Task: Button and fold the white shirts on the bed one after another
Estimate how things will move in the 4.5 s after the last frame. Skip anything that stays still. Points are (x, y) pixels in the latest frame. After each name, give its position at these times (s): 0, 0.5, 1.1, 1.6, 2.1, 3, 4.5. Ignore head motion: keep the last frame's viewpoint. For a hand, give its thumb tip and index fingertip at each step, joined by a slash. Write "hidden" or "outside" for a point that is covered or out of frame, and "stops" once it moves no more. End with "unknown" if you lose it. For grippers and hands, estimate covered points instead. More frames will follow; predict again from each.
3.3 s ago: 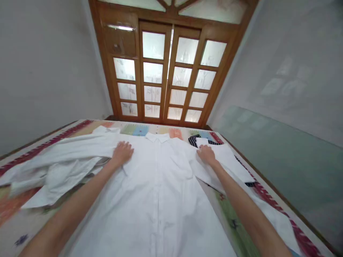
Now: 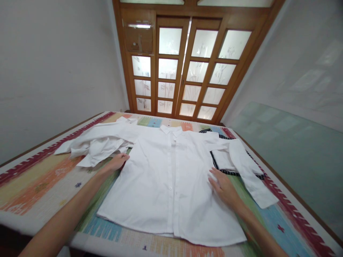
left hand: (131, 157)/(128, 162) (129, 160)/(128, 159) (121, 174)/(116, 168) (168, 167)/(165, 161) (181, 154)/(181, 151) (175, 159)/(175, 153) (173, 200)/(176, 198)
right hand: (210, 180)/(208, 173) (223, 195)/(225, 200) (230, 213)/(232, 206) (231, 215)/(229, 205) (231, 216)/(224, 199) (219, 226)/(212, 204) (245, 249)/(224, 229)

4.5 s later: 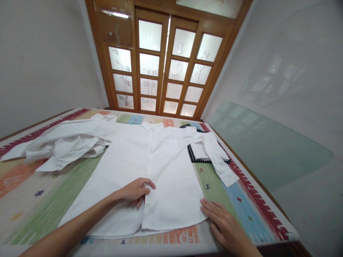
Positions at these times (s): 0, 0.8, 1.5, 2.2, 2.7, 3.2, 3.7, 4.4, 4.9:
white long-sleeved button-up shirt: (148, 168) (149, 168) (149, 164) (151, 163) (152, 162) (151, 162) stops
left hand: (152, 192)/(156, 190) (145, 186)/(150, 181) (146, 145)/(146, 141) (146, 147)/(146, 141) (146, 146)/(147, 142) (146, 142)/(147, 139) (149, 131)/(151, 128) (150, 129)/(152, 129) (151, 128)/(151, 127)
right hand: (213, 222)/(198, 209) (179, 174)/(178, 162) (171, 167)/(167, 166) (152, 133)/(154, 131) (155, 127)/(154, 127) stops

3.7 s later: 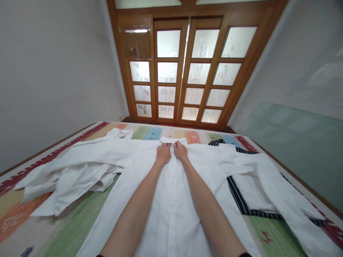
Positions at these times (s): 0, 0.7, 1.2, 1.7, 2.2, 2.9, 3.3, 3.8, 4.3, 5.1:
left hand: (169, 149)/(171, 146) (170, 146)/(173, 146) (171, 145)/(171, 144) (172, 145)/(172, 144) (173, 146)/(174, 144) (173, 146)/(175, 144) (173, 146)/(174, 145) (171, 146)/(173, 144) (172, 145)/(172, 143) (177, 147)/(175, 144)

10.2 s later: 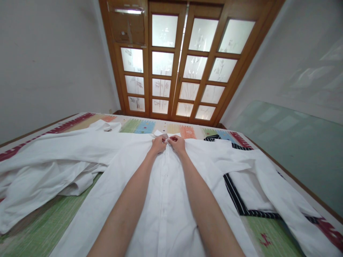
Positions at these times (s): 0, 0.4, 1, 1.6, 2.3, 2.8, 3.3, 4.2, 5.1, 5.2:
left hand: (166, 142)/(166, 142) (166, 142)/(167, 142) (166, 142)/(167, 142) (165, 141)/(166, 140) (161, 142)/(163, 143) (160, 141)/(162, 142) (163, 155)/(165, 151) (163, 156)/(164, 155) stops
right hand: (168, 140)/(169, 139) (169, 140)/(171, 141) (169, 140)/(171, 141) (171, 138)/(169, 138) (169, 141)/(168, 143) (169, 146)/(168, 142) (167, 156)/(166, 155) stops

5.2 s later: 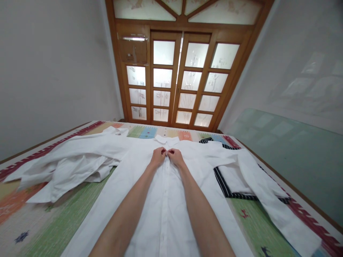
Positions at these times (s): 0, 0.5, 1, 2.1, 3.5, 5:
white long-sleeved button-up shirt: (165, 191) (165, 194) (166, 194) (165, 194) (165, 193) (164, 199)
left hand: (165, 153)/(167, 153) (166, 152)/(166, 154) (166, 154)/(166, 155) (167, 153)/(165, 154) (164, 153)/(165, 154) (162, 161)/(166, 159)
right hand: (168, 153)/(166, 154) (168, 154)/(166, 154) (169, 153)/(166, 153) (168, 152)/(168, 154) (168, 154)/(167, 154) (167, 170)/(165, 170)

